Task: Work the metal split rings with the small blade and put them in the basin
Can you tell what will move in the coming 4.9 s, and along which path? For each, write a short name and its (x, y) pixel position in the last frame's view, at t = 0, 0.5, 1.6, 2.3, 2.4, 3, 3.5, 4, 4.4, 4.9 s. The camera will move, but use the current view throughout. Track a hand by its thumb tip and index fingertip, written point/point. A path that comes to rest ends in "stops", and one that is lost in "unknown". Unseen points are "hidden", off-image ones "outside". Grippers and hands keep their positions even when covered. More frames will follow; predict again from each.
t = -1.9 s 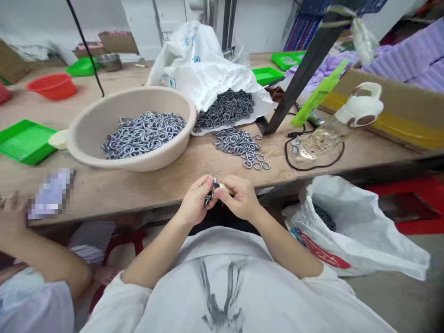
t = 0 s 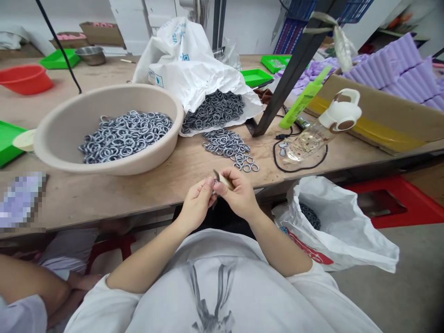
small blade with pale handle: (222, 179) (215, 192) (205, 161) (211, 161) (212, 161) (212, 183) (211, 186) (212, 148) (215, 152) (213, 175)
bunch of metal rings: (212, 190) (208, 185) (200, 182) (200, 183) (200, 187) (204, 187) (203, 185) (198, 190) (191, 184) (203, 191)
left hand: (217, 177)/(213, 196) (211, 175)/(205, 196) (200, 174)/(203, 190) (203, 168)/(205, 176) (208, 169)/(208, 180) (209, 172)/(205, 192) (206, 172)/(202, 193) (201, 179)/(208, 187) (192, 167)/(200, 174) (211, 173)/(206, 187)
right hand: (213, 183)/(217, 183) (209, 196)/(219, 199) (198, 162)/(205, 169) (203, 167)/(206, 173) (201, 168)/(204, 173) (210, 183)/(214, 188) (205, 188)/(218, 195) (208, 154)/(211, 146) (205, 150)/(207, 159) (204, 176)/(205, 174)

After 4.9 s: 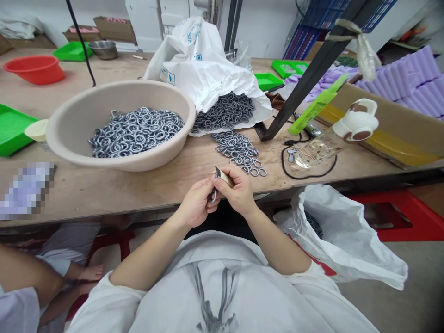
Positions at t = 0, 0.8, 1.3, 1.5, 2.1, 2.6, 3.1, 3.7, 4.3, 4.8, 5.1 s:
small blade with pale handle: (223, 177) (217, 187) (217, 150) (218, 146) (224, 154) (234, 170) (217, 182) (227, 176) (231, 175) (225, 184) (221, 183)
bunch of metal rings: (213, 192) (210, 191) (195, 187) (191, 186) (197, 186) (213, 185) (209, 182) (210, 183) (211, 185) (211, 187) (211, 191)
left hand: (223, 175)/(215, 189) (217, 175)/(208, 188) (198, 174)/(203, 179) (192, 177)/(196, 173) (203, 163)/(207, 172) (218, 172)/(216, 185) (213, 169)/(209, 184) (212, 172)/(211, 189) (220, 177)/(217, 182) (214, 173)/(214, 183) (217, 176)/(215, 187)
right hand: (215, 177)/(215, 175) (211, 190)/(224, 197) (216, 153)/(220, 149) (219, 147)/(221, 146) (214, 153)/(212, 159) (222, 174)/(216, 170) (219, 184)/(223, 191) (221, 176)/(220, 173) (219, 177)/(223, 186) (214, 185)/(216, 184) (214, 188)/(212, 177)

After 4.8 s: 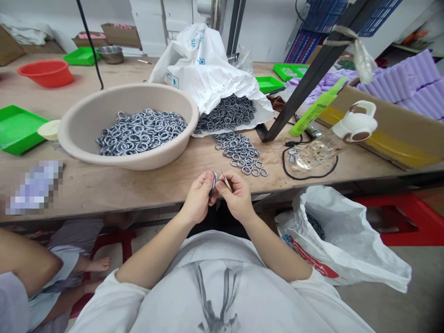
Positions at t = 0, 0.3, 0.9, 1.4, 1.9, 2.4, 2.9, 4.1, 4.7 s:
small blade with pale handle: (227, 182) (223, 182) (226, 178) (216, 190) (239, 162) (235, 162) (225, 168) (226, 152) (221, 179)
bunch of metal rings: (213, 185) (213, 189) (211, 191) (208, 187) (209, 188) (202, 186) (211, 185) (203, 192) (206, 183)
left hand: (216, 171)/(216, 182) (219, 174)/(217, 185) (216, 172)/(217, 188) (212, 169)/(209, 186) (214, 172)/(210, 188) (202, 165)/(210, 174) (216, 169)/(212, 187) (211, 179)/(216, 181) (211, 167)/(213, 179)
right hand: (216, 183)/(218, 183) (216, 186)/(214, 176) (217, 177)/(216, 179) (212, 191)/(223, 197) (234, 158)/(239, 171) (222, 161)/(223, 168) (222, 172)/(219, 175) (224, 156)/(227, 150) (210, 180)/(212, 179)

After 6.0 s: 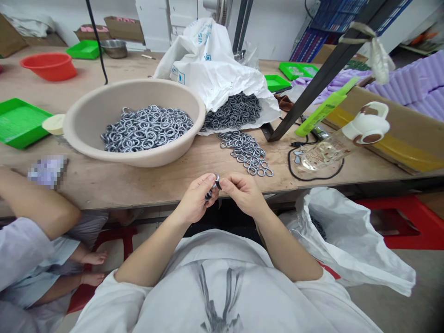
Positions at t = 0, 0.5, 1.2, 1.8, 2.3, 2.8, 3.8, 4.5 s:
small blade with pale handle: (221, 184) (224, 142) (227, 164) (223, 182) (222, 180) (231, 151) (239, 182) (230, 184)
bunch of metal rings: (212, 189) (200, 187) (213, 188) (213, 187) (212, 186) (203, 190) (222, 187) (219, 191)
left hand: (220, 176)/(214, 188) (208, 172)/(206, 186) (220, 172)/(220, 184) (221, 171)/(213, 186) (222, 174)/(214, 185) (209, 178)/(213, 172) (228, 172)/(226, 182) (228, 175)/(220, 189)
right hand: (220, 178)/(222, 192) (217, 143)/(224, 143) (215, 168)/(215, 160) (222, 183)/(226, 188) (218, 181)/(223, 190) (231, 152)/(235, 152) (229, 179)/(225, 168) (229, 183)/(228, 187)

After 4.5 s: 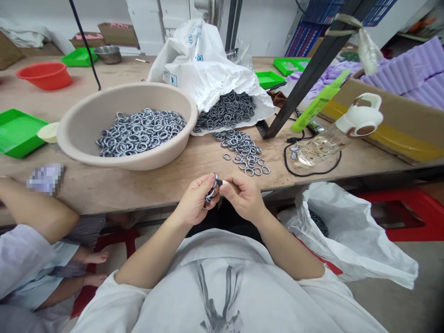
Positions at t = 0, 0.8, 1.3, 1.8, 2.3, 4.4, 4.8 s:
small blade with pale handle: (223, 183) (227, 154) (228, 165) (224, 174) (219, 184) hidden (216, 180)
bunch of metal rings: (212, 191) (201, 190) (212, 187) (214, 194) (209, 195) hidden hidden
metal split ring: (227, 157) (221, 166) (217, 172) hidden hidden hidden hidden
left hand: (219, 175)/(214, 189) (209, 176)/(211, 174) (217, 169)/(214, 179) (219, 174)/(218, 188) (216, 175)/(214, 193) (222, 172)/(218, 187) (216, 167)/(209, 184)
right hand: (220, 182)/(221, 187) (227, 156)/(231, 155) (218, 167)/(219, 174) (213, 178)/(212, 174) (218, 187)/(224, 194) unknown

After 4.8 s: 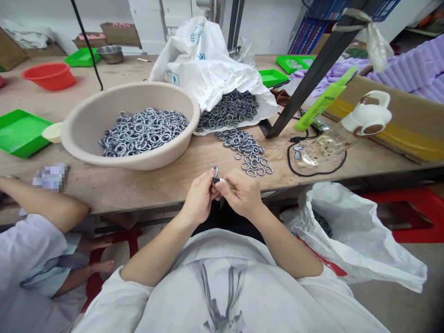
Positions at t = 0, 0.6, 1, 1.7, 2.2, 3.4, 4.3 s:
small blade with pale handle: (219, 180) (236, 155) (223, 177) (215, 184) (235, 151) (220, 174) (233, 146)
bunch of metal rings: (215, 174) (216, 182) (213, 178) (209, 180) (210, 187) (210, 180) (211, 190)
left hand: (219, 167)/(212, 184) (217, 176)/(219, 172) (215, 167)/(216, 179) (214, 169)/(209, 186) (214, 176)/(210, 193) (216, 169)/(211, 188) (219, 181)/(219, 193)
right hand: (217, 184)/(222, 190) (236, 158)/(240, 157) (215, 179)/(217, 177) (212, 186)/(218, 191) (228, 151)/(235, 159) (217, 176)/(217, 178) (225, 149)/(231, 146)

